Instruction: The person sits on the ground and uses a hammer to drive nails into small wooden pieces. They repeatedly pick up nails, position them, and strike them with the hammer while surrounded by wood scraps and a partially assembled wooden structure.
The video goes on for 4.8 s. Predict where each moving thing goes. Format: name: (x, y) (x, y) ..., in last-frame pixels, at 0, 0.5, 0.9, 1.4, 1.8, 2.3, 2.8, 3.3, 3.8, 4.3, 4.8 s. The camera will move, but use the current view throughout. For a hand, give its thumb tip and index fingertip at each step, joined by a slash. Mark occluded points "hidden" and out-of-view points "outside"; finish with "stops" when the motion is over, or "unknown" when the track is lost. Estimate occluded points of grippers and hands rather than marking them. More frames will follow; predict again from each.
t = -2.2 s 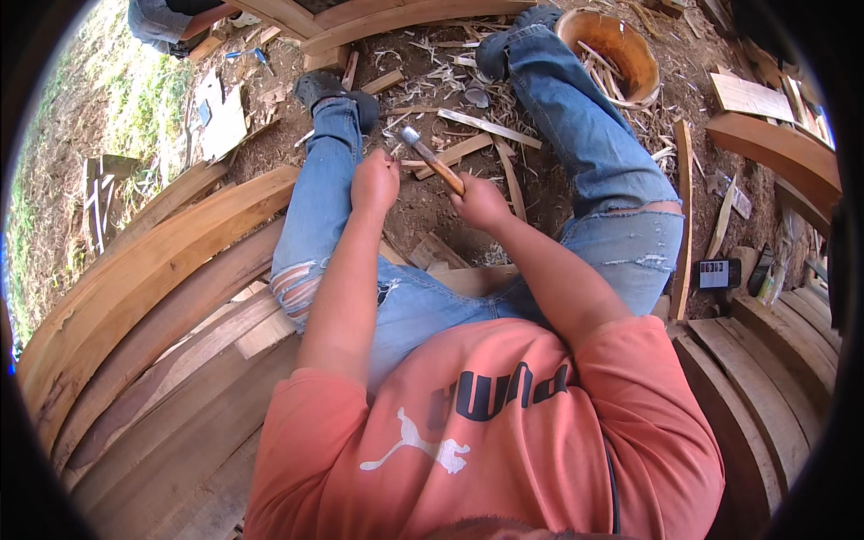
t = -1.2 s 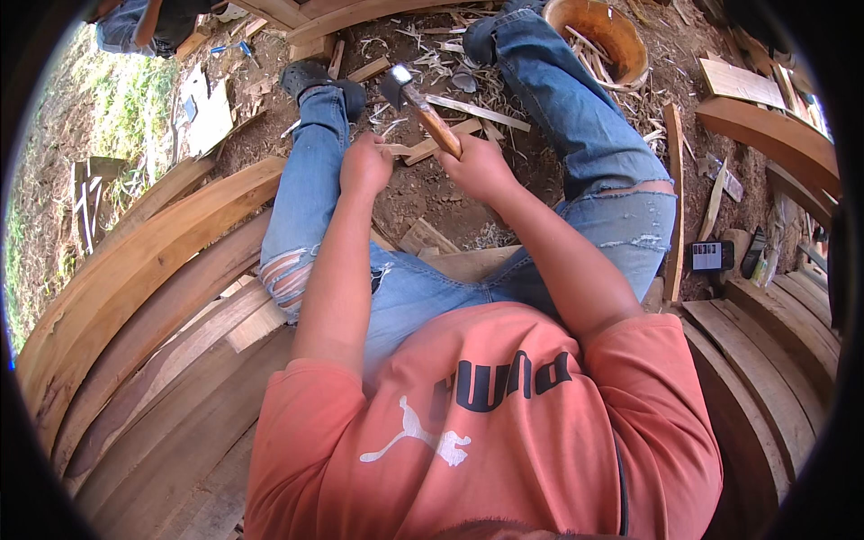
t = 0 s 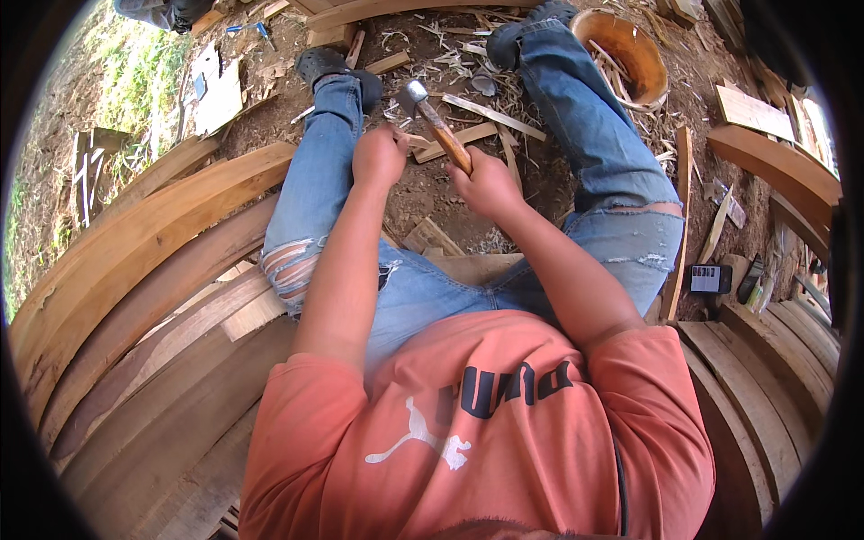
hammer with wooden handle: (439, 128) (442, 134) (432, 142) (430, 141) (429, 136) (437, 148) (429, 131) (438, 149) (437, 144) (428, 130) (442, 130)

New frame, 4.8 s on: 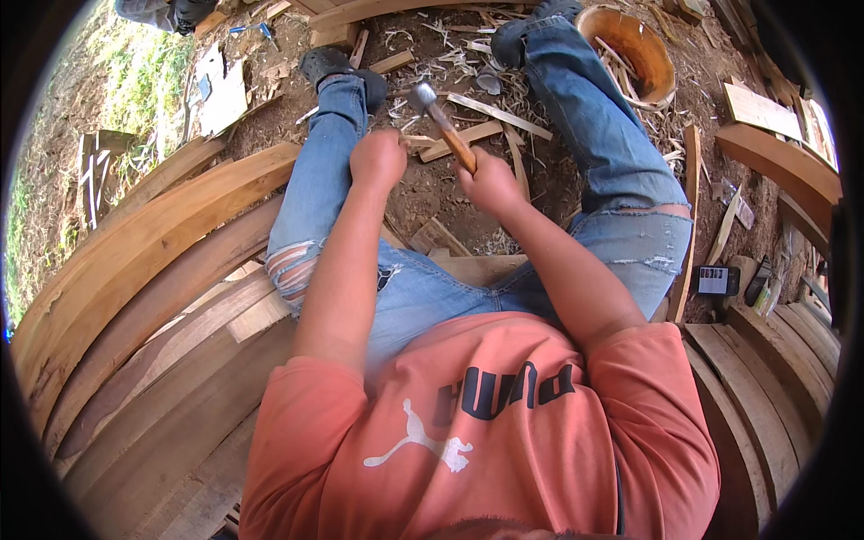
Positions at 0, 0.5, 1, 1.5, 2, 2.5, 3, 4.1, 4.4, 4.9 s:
hammer with wooden handle: (447, 130) (444, 149) (460, 159) (441, 134) (439, 140) (443, 150) (458, 156) (442, 143) (436, 132) (451, 132)
right hand: (459, 169)/(467, 164) (462, 182)/(470, 178) (472, 189)/(481, 185) (454, 172)/(464, 168) (458, 184)/(467, 177) (460, 184)/(468, 179) (472, 188)/(481, 184) (459, 181)/(468, 177) (452, 170)/(461, 167) (466, 170)/(475, 166)

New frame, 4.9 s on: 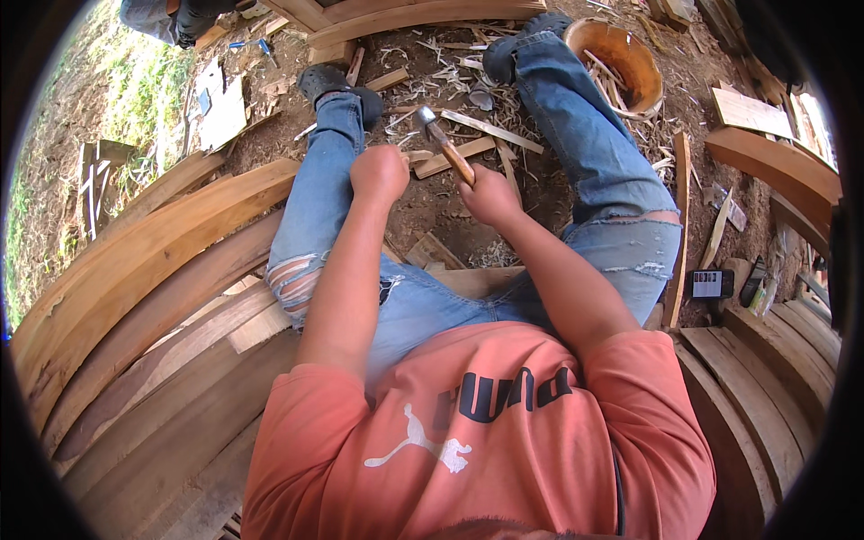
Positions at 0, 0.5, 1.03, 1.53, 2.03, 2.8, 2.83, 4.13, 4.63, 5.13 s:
hammer with wooden handle: (447, 147) (444, 147) (440, 148) (442, 165) (447, 160) (445, 161) (446, 161) (455, 168) (441, 150) (437, 150)

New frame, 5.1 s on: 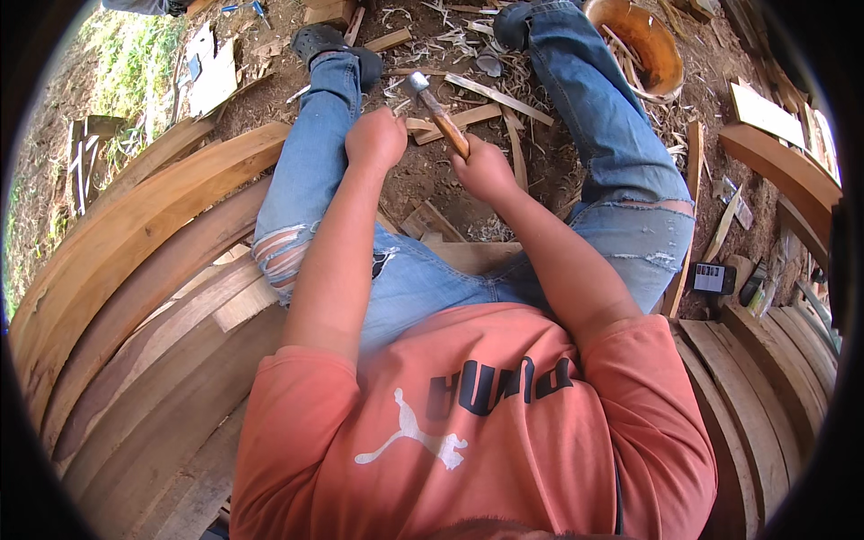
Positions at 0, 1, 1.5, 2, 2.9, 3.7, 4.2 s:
hammer with wooden handle: (440, 116) (448, 134) (448, 127) (445, 130) (449, 123) (457, 138) (448, 133)

